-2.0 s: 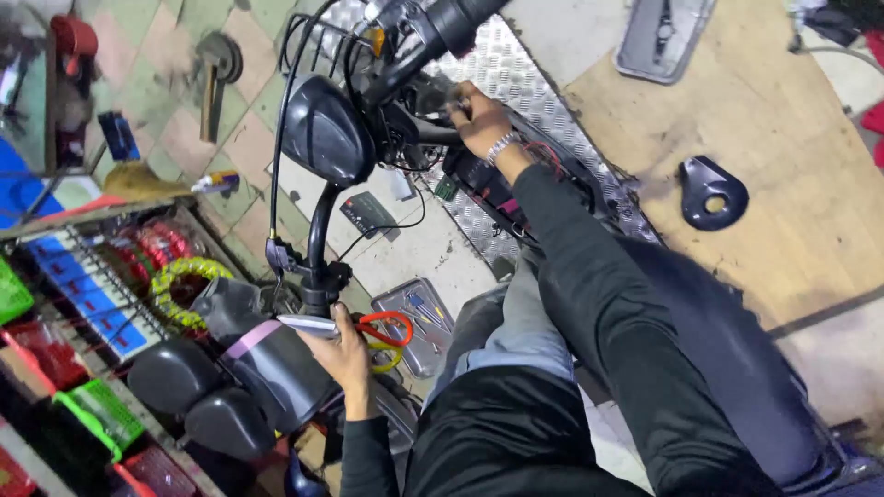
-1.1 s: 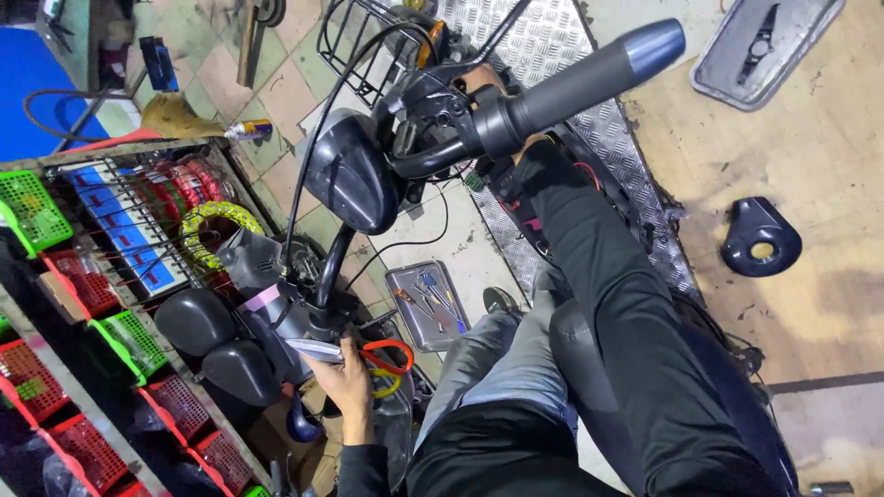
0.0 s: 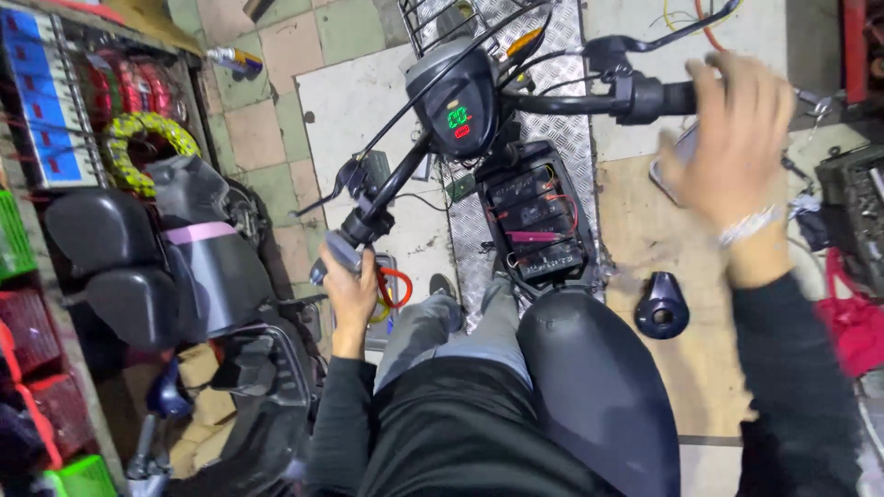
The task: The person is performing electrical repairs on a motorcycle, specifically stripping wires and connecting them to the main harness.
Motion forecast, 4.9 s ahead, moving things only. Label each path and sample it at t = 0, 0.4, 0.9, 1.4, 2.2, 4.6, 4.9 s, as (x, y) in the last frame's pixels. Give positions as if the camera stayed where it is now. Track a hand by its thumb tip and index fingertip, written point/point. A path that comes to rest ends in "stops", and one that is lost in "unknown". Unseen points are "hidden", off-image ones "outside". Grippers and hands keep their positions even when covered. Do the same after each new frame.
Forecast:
scissors with red and yellow handles: (370, 276) (373, 269) (373, 268) (373, 267) (374, 266) (406, 390) (400, 408)
left hand: (367, 254)/(328, 236) (372, 249)/(335, 229) (371, 247)/(334, 228) (371, 247)/(334, 227) (372, 246)/(336, 226) (414, 381)/(409, 372) (411, 397)/(405, 400)
right hand: (661, 141)/(681, 84) (679, 118)/(683, 92) (672, 85)/(661, 65) (673, 83)/(662, 65) (675, 84)/(669, 74) (560, 363)/(560, 370) (402, 446)/(410, 424)

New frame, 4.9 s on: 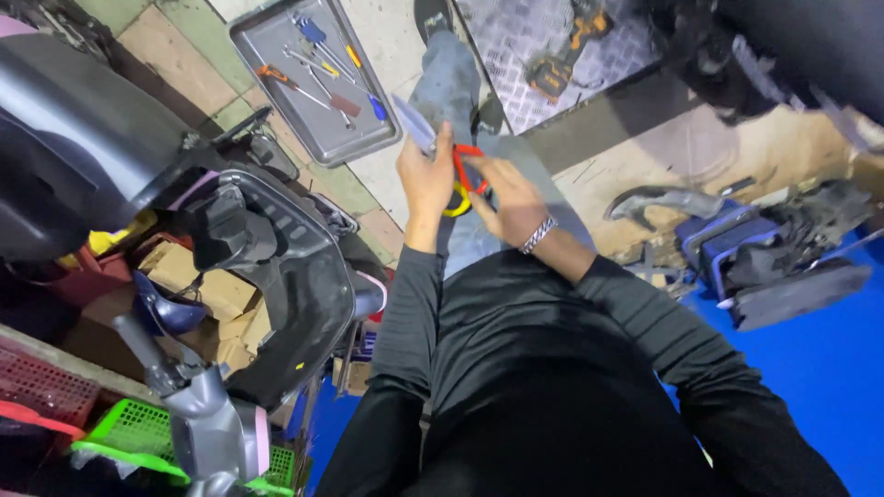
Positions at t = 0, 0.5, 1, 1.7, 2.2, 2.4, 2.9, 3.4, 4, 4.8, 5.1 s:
scissors with red and yellow handles: (441, 153) (452, 210) (454, 198) (435, 141) (439, 134) (436, 152) (402, 102) outside outside outside outside
orange-handled socket driver: hidden hidden (432, 191) (390, 118) (390, 136) (400, 139) (383, 116) outside outside outside outside
left hand: (447, 128)/(440, 142) (457, 185)/(462, 194) (453, 174)/(451, 190) (404, 108)/(404, 118) (410, 114)/(401, 134) (411, 110)/(419, 118) (395, 67)/(405, 78) outside outside outside outside
right hand: (469, 191)/(465, 159) (461, 247)/(477, 206) (455, 220)/(467, 198) (431, 146)/(442, 149) (434, 146)/(441, 139) (431, 163)/(439, 158) (392, 131)/(415, 107) outside unknown

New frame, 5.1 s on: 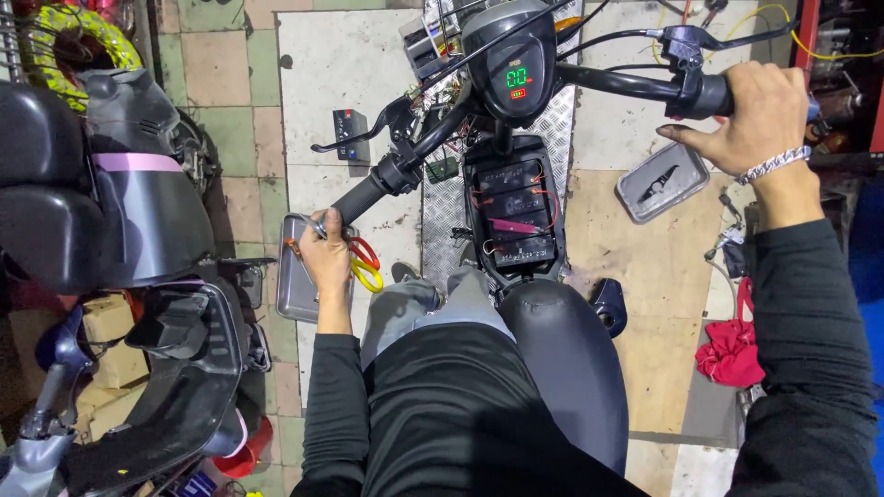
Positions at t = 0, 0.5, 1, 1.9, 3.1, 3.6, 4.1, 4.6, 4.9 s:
scissors with red and yellow handles: (349, 254) (351, 258) (352, 256) (355, 256) (392, 280) (364, 277) (396, 325) (491, 437) (569, 484)
black hinged scooter seat: (569, 380) (569, 380) (569, 380) (569, 380) (558, 423) (585, 281) (526, 107) stops
orange-handled socket driver: (319, 231) (319, 232) (319, 231) (322, 231) (407, 251) hidden hidden hidden (516, 434)
left hand: (334, 210)/(340, 215) (335, 213)/(340, 220) (336, 213)/(341, 218) (338, 211)/(343, 218) (431, 259)/(415, 268) (422, 275)/(407, 272) (454, 320)/(434, 326) (552, 435)/(526, 442) (557, 434)/(546, 434)
right hand: (664, 128)/(727, 102) (670, 124)/(729, 98) (678, 122)/(730, 96) (664, 115)/(723, 103) outside (491, 306)/(530, 322) (438, 343)/(455, 338) (464, 451)/(510, 454) (546, 492)/outside

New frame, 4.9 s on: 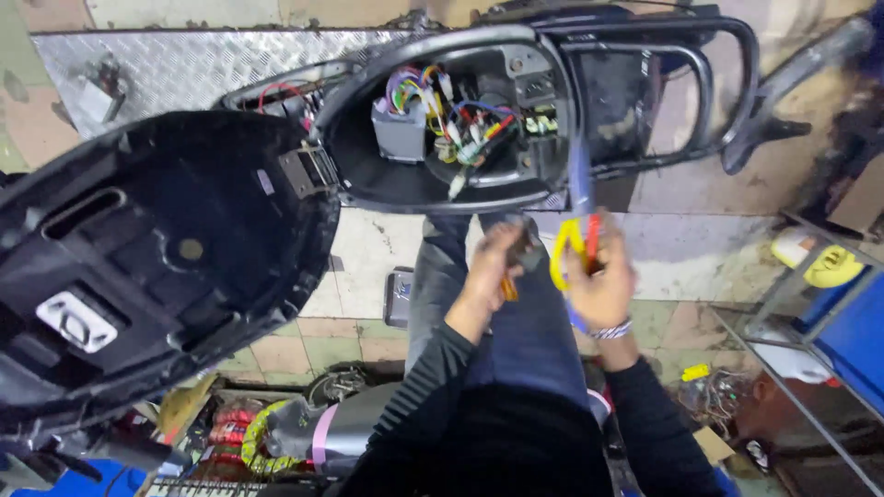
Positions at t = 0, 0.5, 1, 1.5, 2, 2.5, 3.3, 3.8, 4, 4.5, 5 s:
scissors with red and yellow handles: (580, 214) (637, 85) (652, 71) stops
orange-handled socket driver: (508, 273) (518, 253) (543, 177) (508, 84) (557, 77) (561, 148) (592, 151) (614, 145) (624, 141) (646, 117) (643, 111)
silver controller box with colored wires: (401, 131) (401, 131) (401, 131) (443, 109) (443, 107) stops
wire bundle with white connectors: (472, 145) (472, 145) (472, 145) (528, 105) (523, 104) (524, 114) (563, 128) (570, 123) (571, 122) (568, 115) (559, 110)
left hand: (517, 224)/(522, 230) (529, 246)/(535, 243) (525, 135)/(517, 103) (424, 67)/(416, 64) (414, 76)/(399, 64) (524, 144)/(524, 124) (489, 144)/(486, 124) (495, 141)/(496, 119) (501, 146)/(500, 123) (520, 163)/(518, 138) (537, 185)/(526, 135)
right hand: (575, 250)/(603, 217) (604, 145)/(643, 99) (542, 178)/(525, 170) (489, 86)/(491, 51) (538, 66)/(542, 41) (548, 145)/(536, 125) (569, 139)/(571, 140) (589, 131)/(589, 137) (597, 124)/(597, 129) (619, 99)/(616, 103) (615, 98)/(618, 100)

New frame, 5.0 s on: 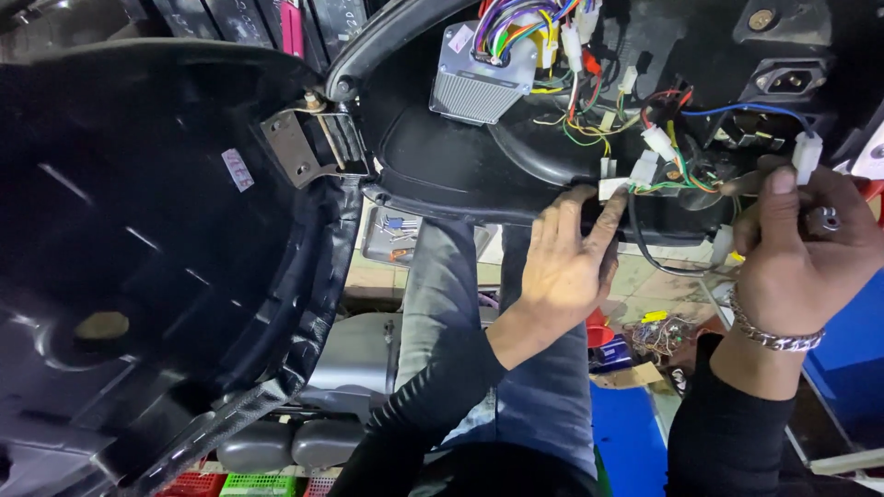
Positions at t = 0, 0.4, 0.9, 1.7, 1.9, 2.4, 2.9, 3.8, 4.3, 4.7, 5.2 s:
orange-handled socket driver: (826, 218) (823, 217) (815, 203) (619, 131) (627, 142) (559, 159) (596, 179) (604, 185) (598, 182) (611, 168) (675, 215)
silver controller box with colored wires: (482, 73) (482, 73) (482, 73) (486, 74) (496, 79) (487, 102) (485, 103) (479, 96) (476, 101) (488, 112) (472, 69)
wire bundle with white connectors: (687, 163) (682, 161) (675, 152) (660, 139) (693, 155) (713, 111) (713, 111) (713, 111) (713, 111) (713, 111) (673, 136)
left hand: (608, 252)/(620, 187) (622, 245)/(620, 180) (541, 132)/(530, 95) (535, 126)/(532, 129) (509, 97)/(473, 72) (527, 164)/(535, 171) (499, 173)/(491, 158) (505, 133)/(503, 132) (524, 158)/(535, 153) (485, 190)/(477, 198) (471, 148)/(467, 133)
right hand: (786, 174)/(788, 176) (786, 170)/(791, 173) (767, 163)/(787, 151) (593, 119)/(608, 108) (592, 108)/(593, 102) (544, 90)/(545, 102) (544, 150)/(544, 141) (548, 165)/(553, 151) (545, 164)/(550, 152) (581, 124)/(577, 137) (669, 184)/(703, 139)

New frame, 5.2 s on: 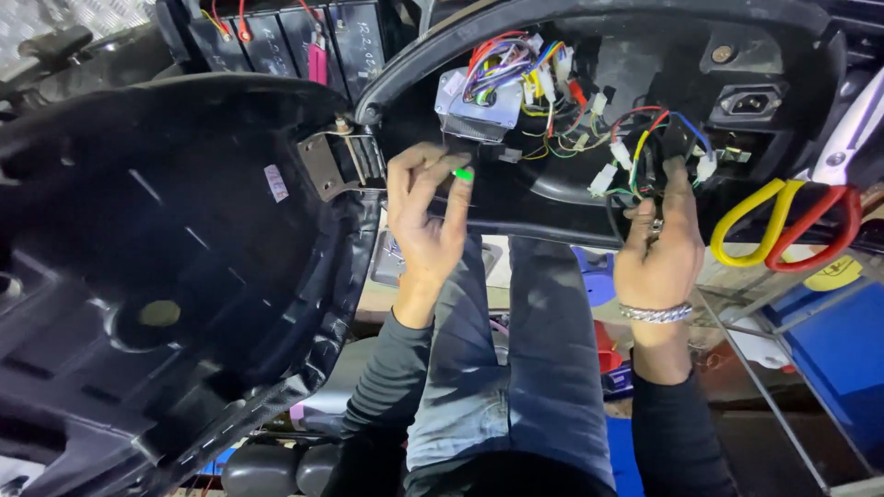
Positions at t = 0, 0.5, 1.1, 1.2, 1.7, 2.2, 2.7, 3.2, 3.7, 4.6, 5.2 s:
orange-handled socket driver: (655, 229) (673, 234) (569, 179) (572, 183) (569, 183) (483, 263) (338, 334) (241, 323) (146, 307) (154, 296) (143, 292)
wire bundle with white connectors: (642, 159) (653, 164) (604, 125) (604, 125) (604, 125) (604, 125) (604, 125) hidden hidden hidden hidden
black cable with multicolored wire ends: hidden hidden hidden hidden hidden hidden hidden (67, 284) (88, 265) (62, 327) (65, 328)
left hand: (471, 170)/(466, 158) (598, 149)/(608, 136) (525, 147)/(531, 157) (522, 149)/(528, 159) (523, 161)/(529, 161) (422, 277)/(423, 273) (309, 351)/(309, 342) (176, 329)/(177, 322) (140, 237)/(138, 224) (123, 298)/(114, 287) (105, 297)/(109, 272)
right hand: (648, 202)/(675, 162) (664, 202)/(657, 191) (547, 171)/(542, 142) (542, 172)/(540, 158) (538, 172)/(535, 168) (459, 268)/(476, 253) (324, 338)/(333, 326) (240, 310)/(214, 308) (143, 298)/(121, 288) (125, 283)/(133, 277) (128, 289)/(129, 279)

